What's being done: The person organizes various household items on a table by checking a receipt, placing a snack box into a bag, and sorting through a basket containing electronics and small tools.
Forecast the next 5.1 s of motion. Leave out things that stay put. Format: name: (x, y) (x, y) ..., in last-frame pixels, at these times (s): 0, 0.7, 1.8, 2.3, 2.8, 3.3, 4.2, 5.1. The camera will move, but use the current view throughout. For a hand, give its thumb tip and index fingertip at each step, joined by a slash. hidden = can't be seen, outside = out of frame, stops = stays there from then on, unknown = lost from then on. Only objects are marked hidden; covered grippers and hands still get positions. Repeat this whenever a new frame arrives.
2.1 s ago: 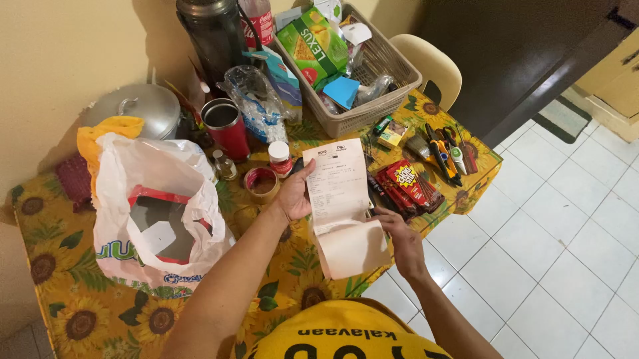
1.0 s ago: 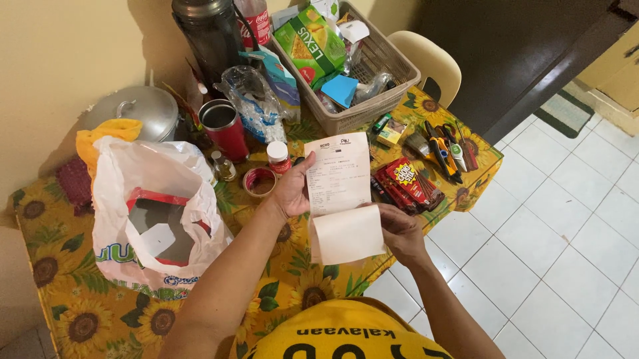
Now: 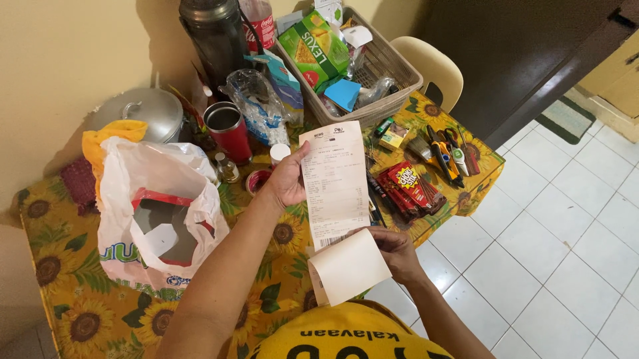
long paper receipt: (339, 209) (347, 204) (344, 205) (343, 203) (350, 207) (287, 171) (292, 181) (337, 189)
left hand: (308, 142)/(334, 151) (315, 151)/(342, 160) (321, 171)/(335, 167) (318, 167)/(334, 166) (322, 165)/(336, 167) (509, 327)/(503, 332) (483, 343)/(492, 338) (306, 167)/(299, 141)
right hand: (366, 247)/(359, 234) (376, 228)/(375, 209) (360, 228)/(368, 182) (360, 228)/(368, 185) (359, 220)/(370, 175) (301, 193)/(300, 143) (302, 198)/(306, 151) (348, 212)/(359, 158)

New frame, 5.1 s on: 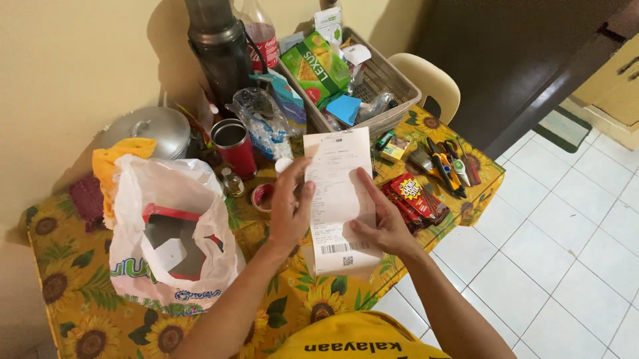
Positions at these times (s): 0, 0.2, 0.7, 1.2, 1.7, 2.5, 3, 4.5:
long paper receipt: (340, 201) (341, 202) (341, 205) (325, 185) (341, 171) (356, 205) (347, 205) (339, 225)
left hand: (310, 180)/(303, 156) (313, 187)/(298, 160) (315, 192)/(320, 173) (320, 189)/(311, 157) (325, 202)/(326, 173) (339, 191)/(336, 183) (330, 192)/(327, 190) (334, 203)/(321, 210)
right hand: (351, 223)/(361, 171) (351, 227)/(363, 173) (349, 226)/(366, 173) (352, 233)/(348, 201) (352, 218)/(357, 181) (371, 182)/(367, 186) (357, 196)/(358, 192) (351, 200)/(348, 207)

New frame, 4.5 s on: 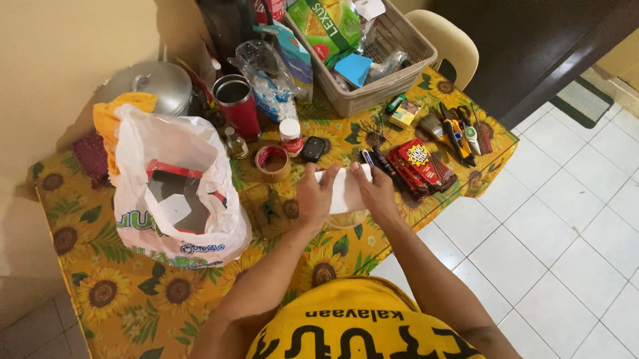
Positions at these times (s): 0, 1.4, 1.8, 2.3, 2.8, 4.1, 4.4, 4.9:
long paper receipt: (344, 189) (321, 109) (306, 123) (281, 126) stops
blue and orange sticky note pad: (352, 69) (352, 69) (352, 69) (352, 69) (350, 68) (391, 124) (354, 162) (346, 167)
small red bottle with white cap: (291, 137) (291, 135) (290, 135) (296, 130) (295, 123) (295, 135) stops
left hand: (339, 169)/(325, 176) (305, 145)/(283, 122) (301, 144)/(285, 125) (308, 141)/(284, 116) (306, 133)/(291, 116) (352, 183)/(343, 162) (342, 152)/(349, 158) (329, 172)/(330, 171)
right hand: (357, 167)/(353, 174) (344, 111)/(342, 111) (319, 122)/(316, 122) (319, 129)/(312, 116) (342, 102)/(340, 101) (407, 160)/(402, 141) (380, 198)/(365, 175) (380, 199)/(357, 193)

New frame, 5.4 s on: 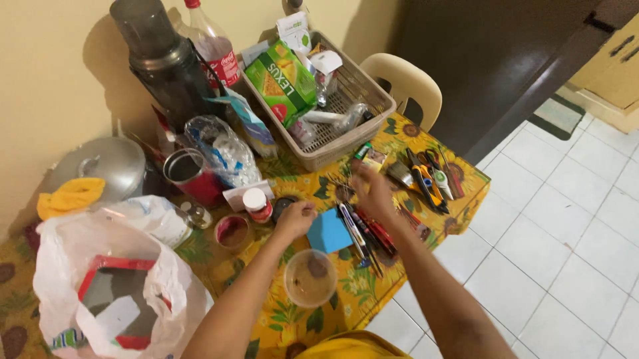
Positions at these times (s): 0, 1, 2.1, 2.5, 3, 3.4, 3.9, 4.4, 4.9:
clear bag of cotton swabs: (350, 117) (354, 94) (366, 269) (358, 288) (369, 270) (360, 256) (360, 234) (344, 262) (340, 274)
left hand: (314, 213)/(310, 210) (291, 190)/(294, 184) (359, 306)/(359, 268) (362, 231)/(364, 230) (332, 219)/(332, 219) (308, 221)/(312, 215) (354, 229)/(354, 227) (357, 239)/(350, 235) (362, 253)/(367, 249)
right hand: (354, 178)/(357, 167) (368, 115)/(366, 86) (385, 199)/(383, 230) (327, 280)/(334, 271) (363, 237)/(355, 247) (359, 258)/(361, 248) (364, 214)/(366, 206) (373, 248)/(362, 248) (379, 278)/(345, 279)

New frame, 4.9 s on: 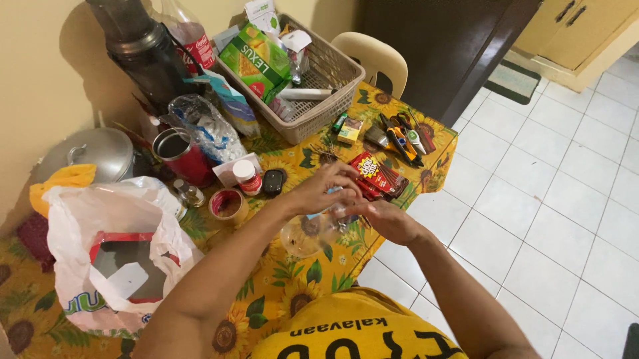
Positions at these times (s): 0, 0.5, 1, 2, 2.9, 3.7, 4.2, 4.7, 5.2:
clear bag of cotton swabs: (334, 214) (345, 223) (345, 200) (379, 185) (382, 148) (378, 142) (374, 144) (375, 166) (380, 172)
white roll of plastic bags: (305, 94) (305, 94) (305, 94) (305, 94) (305, 94) (324, 82) (320, 14) (309, 108) (312, 126)
left hand: (352, 195)/(355, 193) (346, 234)/(341, 211) (363, 193)/(344, 178) (375, 203)/(381, 178) (309, 115)/(307, 103) (308, 89)/(307, 90) (333, 29)/(333, 34) (320, 106)/(324, 105) (324, 118)/(322, 122)
right hand: (368, 207)/(339, 218) (387, 220)/(351, 218) (385, 194)/(357, 175) (384, 182)/(376, 187) (393, 184)/(395, 172) (393, 184)/(392, 169) (382, 180)/(384, 159) (385, 191)/(383, 173) (380, 176)/(393, 160)

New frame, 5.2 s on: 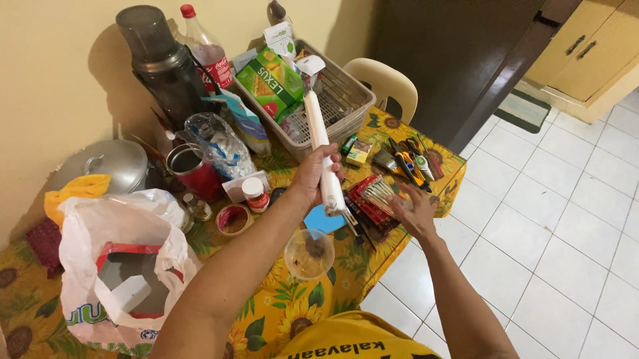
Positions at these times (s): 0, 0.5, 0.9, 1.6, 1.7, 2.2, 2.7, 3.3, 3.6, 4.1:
white roll of plastic bags: (323, 153) (320, 154) (332, 183) (361, 227) (357, 227) (352, 210) (331, 206) (321, 217) (322, 224) (305, 223)
left hand: (334, 145)/(333, 148) (336, 148)/(334, 157) (328, 168)/(326, 177) (300, 196)/(310, 192) (291, 197)/(301, 191) (323, 200)/(344, 212) (317, 184)/(327, 186) (323, 190)/(326, 200) (319, 188)/(332, 198) (313, 195)/(314, 205)
right hand: (387, 202)/(400, 186) (334, 196)/(330, 205) (347, 221)/(334, 211) (370, 227)/(360, 222) (370, 226)/(357, 220) (344, 217)/(339, 205) (356, 241)/(340, 249) (338, 241)/(335, 248) (335, 245)/(325, 253) (319, 248)/(309, 252)

